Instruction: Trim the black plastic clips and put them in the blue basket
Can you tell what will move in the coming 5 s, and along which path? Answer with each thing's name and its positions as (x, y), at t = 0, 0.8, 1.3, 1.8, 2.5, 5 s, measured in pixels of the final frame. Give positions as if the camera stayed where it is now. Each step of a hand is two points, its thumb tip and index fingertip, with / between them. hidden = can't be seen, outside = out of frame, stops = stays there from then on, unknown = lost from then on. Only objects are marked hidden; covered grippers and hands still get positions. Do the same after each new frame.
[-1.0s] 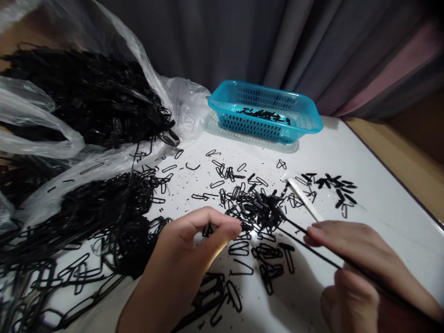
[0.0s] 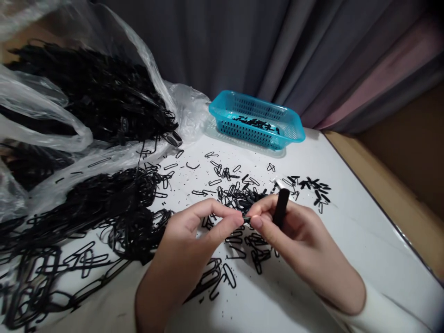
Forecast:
black tweezers: (280, 215) (297, 179) (298, 130) (259, 182) hidden hidden
small black plastic clip: (247, 219) (260, 170) hidden hidden hidden hidden
left hand: (238, 215)/(237, 224) (235, 214)/(230, 207) (225, 198)/(233, 203) (231, 212)/(238, 203) (235, 212)/(237, 214) (232, 223)/(237, 224)
right hand: (251, 215)/(249, 223) (272, 168)/(271, 174) (280, 126)/(280, 127) (249, 188)/(247, 190) (255, 215)/(245, 213) unknown

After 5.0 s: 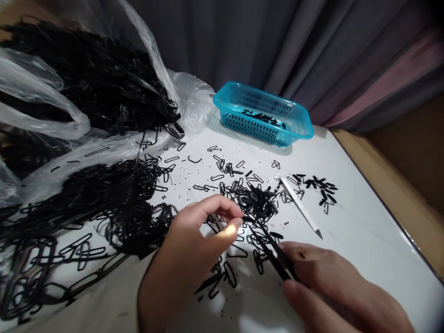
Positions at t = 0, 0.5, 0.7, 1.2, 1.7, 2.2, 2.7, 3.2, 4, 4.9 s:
black tweezers: hidden hidden hidden (300, 203) (342, 240) (340, 251) (341, 246) (318, 215) (345, 208) (325, 117)
small black plastic clip: (247, 219) (246, 220) (246, 219) (241, 211) (245, 216) (247, 218) (248, 219) (249, 219) (246, 215) (286, 117)
left hand: (235, 221)/(240, 222) (234, 224)/(241, 227) (231, 219)/(237, 221) (234, 205)/(231, 217) (236, 210)/(234, 225) (237, 211)/(236, 226) (235, 212)/(235, 226) (236, 212)/(237, 225) (233, 210)/(235, 222) (241, 218)/(237, 227)

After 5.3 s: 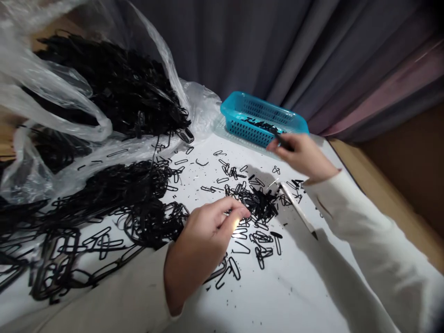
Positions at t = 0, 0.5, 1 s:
black tweezers: (285, 144) (277, 193) (289, 204)
left hand: (243, 211)/(249, 220) (247, 217)/(249, 217) (250, 217)/(247, 218)
right hand: (272, 151)/(270, 155) (257, 199)/(265, 199) (288, 197)/(269, 207)

